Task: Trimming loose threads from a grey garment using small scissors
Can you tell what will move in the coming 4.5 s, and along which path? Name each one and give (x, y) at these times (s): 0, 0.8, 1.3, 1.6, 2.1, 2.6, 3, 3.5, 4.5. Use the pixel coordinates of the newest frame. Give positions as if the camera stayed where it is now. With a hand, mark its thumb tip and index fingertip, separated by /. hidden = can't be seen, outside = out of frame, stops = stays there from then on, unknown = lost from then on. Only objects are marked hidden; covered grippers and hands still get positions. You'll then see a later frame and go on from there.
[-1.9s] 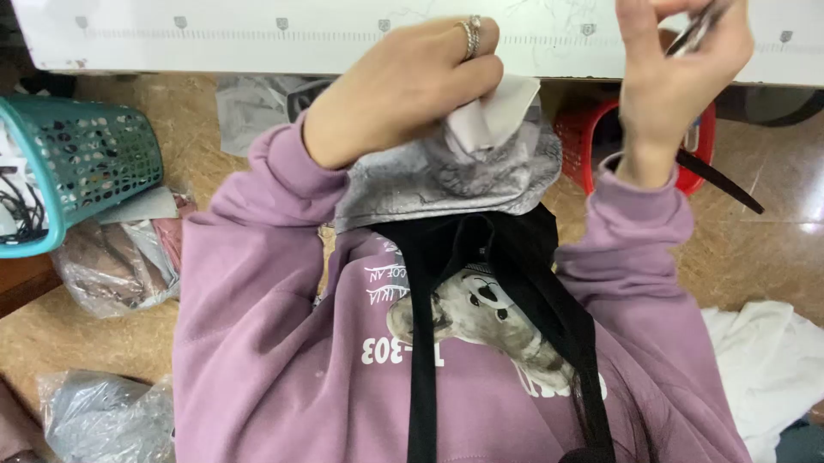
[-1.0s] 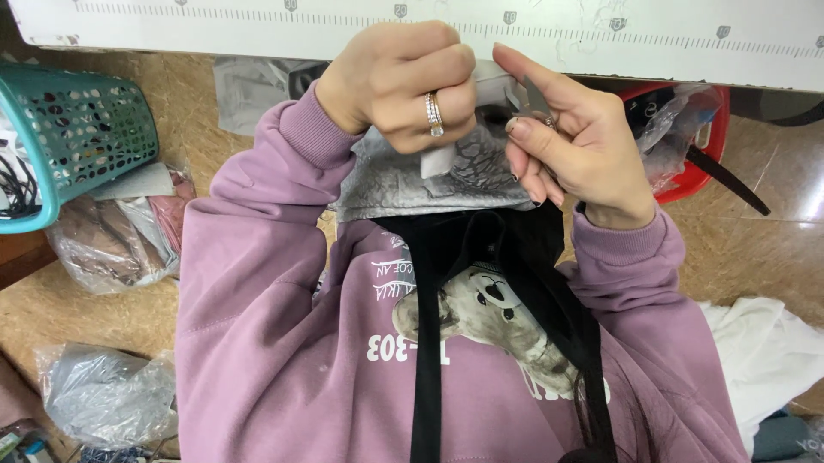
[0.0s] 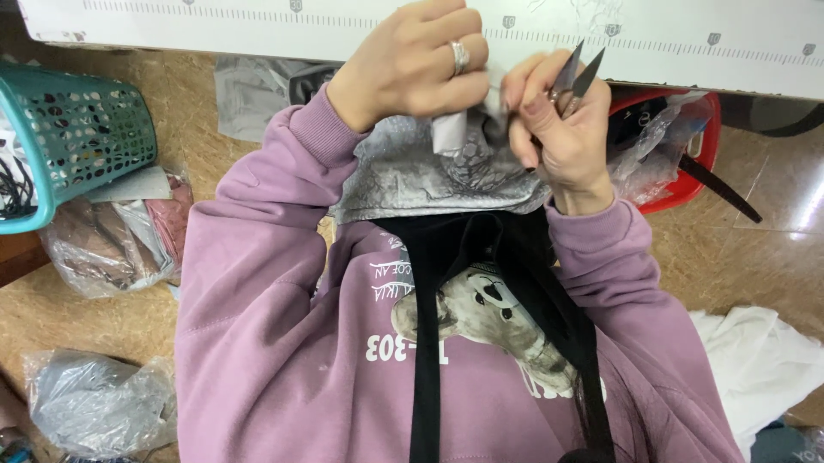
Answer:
grey patterned satin garment: (474, 144) (484, 117) (484, 109) (483, 112) (484, 115) stops
small metal thread snips: (572, 82) (646, 63) (540, 117) (540, 122) (540, 124) (541, 125) (541, 123) (545, 121) (563, 120)
left hand: (488, 61)/(455, 83) (493, 16)/(491, 0) (478, 52)/(470, 72) (469, 64)/(474, 67) (475, 65)/(468, 69) (476, 73)/(483, 32) (472, 79)/(480, 20) (483, 70)/(480, 11) (476, 68)/(498, 47)
right hand: (527, 91)/(524, 103) (616, 47)/outside (514, 119)/(530, 51) (512, 122)/(526, 54) (515, 121)/(526, 57) (512, 123)/(525, 62) (516, 123)/(527, 62) (524, 123)/(531, 60) (534, 95)/(530, 107)

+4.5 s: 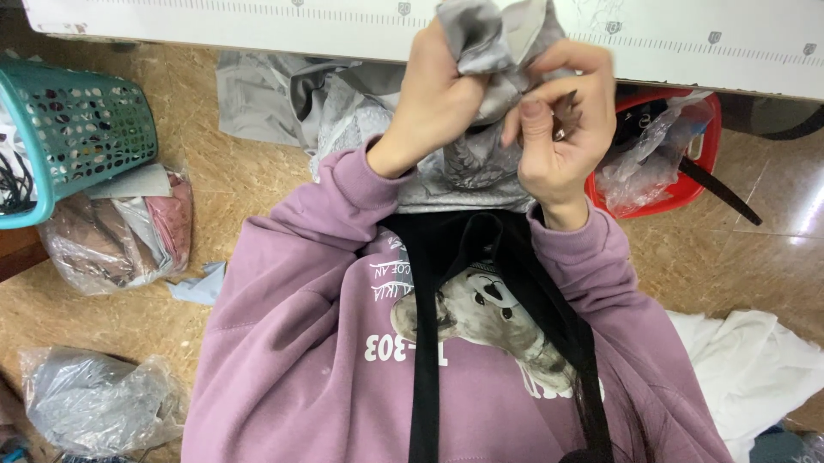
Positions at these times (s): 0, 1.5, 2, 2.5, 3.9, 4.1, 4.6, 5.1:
grey patterned satin garment: (487, 116) (480, 157) (482, 154) (483, 156) (484, 153) (483, 157) (482, 156) (473, 126)
small metal thread snips: (564, 116) (582, 143) (582, 142) (536, 157) (582, 98) (589, 88) (643, 55) (688, 26)
left hand: (477, 64)/(500, 42) (503, 81)/(468, 112) (509, 82)/(471, 108) (519, 76)/(487, 101) (504, 97)/(458, 113) (502, 101)/(460, 116) (479, 113)/(444, 131) (477, 73)/(465, 65)
right hand: (535, 90)/(531, 102) (529, 110)/(531, 111) (527, 103)/(529, 104) (540, 90)/(532, 84) (539, 108)/(545, 118) (558, 111)/(554, 124) (569, 124)/(565, 137) (630, 28)/(691, 24)

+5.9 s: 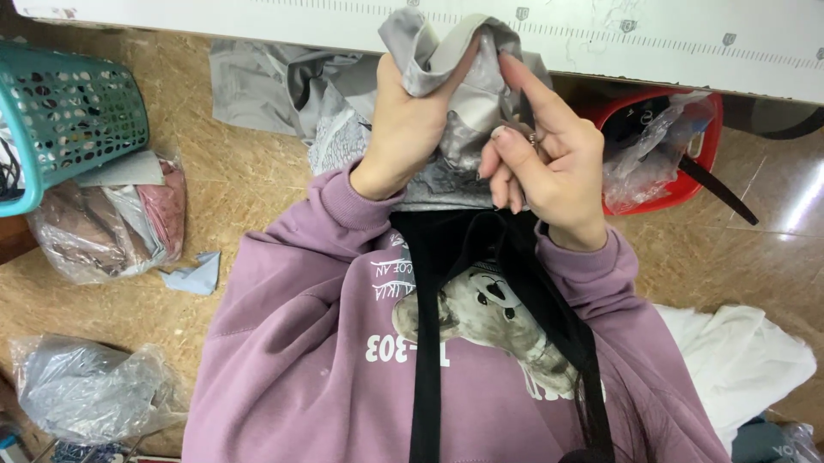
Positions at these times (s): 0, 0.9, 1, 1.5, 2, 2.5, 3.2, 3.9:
grey patterned satin garment: (474, 113) (473, 114) (473, 115) (481, 118) (479, 125) (477, 155) (468, 165) (476, 162)
small metal thread snips: (530, 129) (531, 122) (545, 122) (562, 134) (557, 118) (596, 128) (561, 154) (575, 156)
left hand: (477, 47)/(482, 45) (480, 52)/(480, 61) (479, 52)/(485, 52) (488, 80)/(495, 62) (493, 78)/(487, 75) (490, 89)/(445, 115) (480, 98)/(439, 121) (491, 73)/(451, 114)
right hand: (499, 129)/(509, 58) (506, 126)/(512, 66) (520, 123)/(523, 66) (537, 100)/(538, 106) (531, 87)/(528, 102) (530, 99)/(540, 104) (499, 133)/(495, 125) (521, 118)/(523, 105)

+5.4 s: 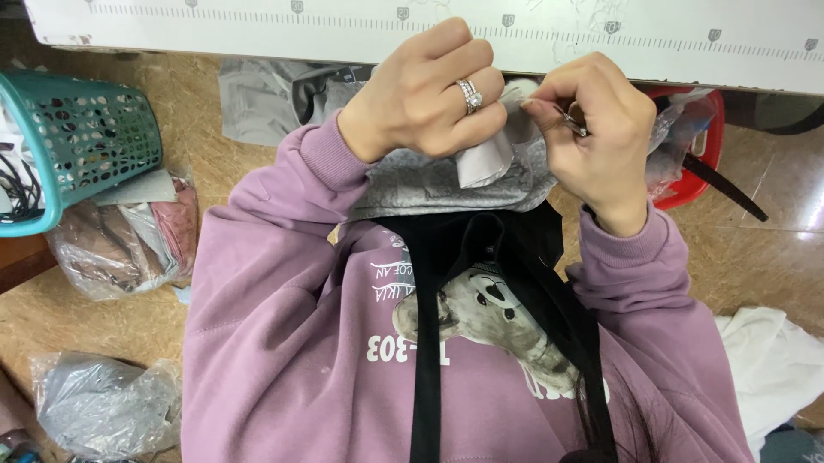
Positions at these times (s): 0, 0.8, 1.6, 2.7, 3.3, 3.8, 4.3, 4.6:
grey patterned satin garment: (476, 162) (498, 154) (477, 139) (484, 163) (480, 136) (481, 138) stops
small metal thread snips: (573, 122) (563, 128) (575, 109) (565, 141) (583, 137) (551, 144) (606, 114) (565, 116)
left hand: (504, 98)/(467, 116) (490, 96)/(460, 132) (482, 44)/(448, 84) (550, 121)/(483, 113) (495, 38)/(461, 82) (502, 35)/(468, 82) (498, 38)/(465, 84) (490, 41)/(463, 90)
right hand: (534, 88)/(546, 104) (565, 112)/(554, 120) (528, 77)/(522, 76) (551, 128)/(526, 122) (548, 94)/(542, 84) (533, 109)/(544, 101) (576, 131)/(587, 52) (551, 113)/(554, 95)

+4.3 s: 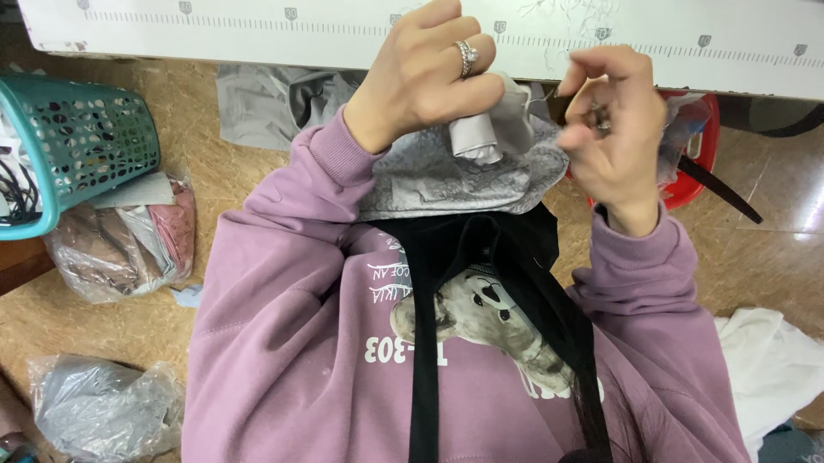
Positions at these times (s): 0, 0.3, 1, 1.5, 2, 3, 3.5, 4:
small metal thread snips: (597, 121) (556, 123) (569, 137) (600, 130) (535, 134) (524, 142) stops
left hand: (489, 46)/(457, 91) (481, 50)/(455, 97) (484, 53)/(455, 98) (509, 118)/(480, 128) (476, 91)/(463, 44) (477, 95)/(463, 41) (470, 102)/(460, 37) (487, 120)/(462, 49)
right hand: (567, 138)/(578, 59) (543, 120)/(546, 102) (536, 111)/(547, 119) (563, 118)/(556, 107) (513, 143)/(511, 83) (504, 150)/(505, 88) stops

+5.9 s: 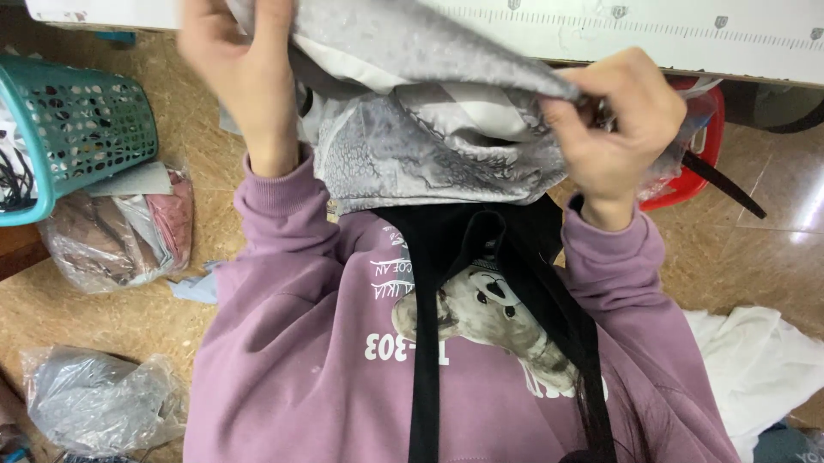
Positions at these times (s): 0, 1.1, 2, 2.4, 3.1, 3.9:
grey patterned satin garment: (431, 109) (467, 136) (474, 152) (478, 146) (467, 131) (475, 134)
small metal thread snips: (597, 113) (539, 133) (516, 170) (589, 83) (540, 137) (540, 145)
left hand: outside (457, 136)/(437, 145) (480, 104)/(479, 103) (485, 85)/(491, 87) (485, 71)/(450, 111) (495, 78)/(497, 125)
right hand: (551, 88)/(559, 79) (483, 128)/(486, 78) (518, 108)/(513, 92) (577, 36)/(579, 38) (518, 138)/(526, 79) (515, 145)/(520, 91)

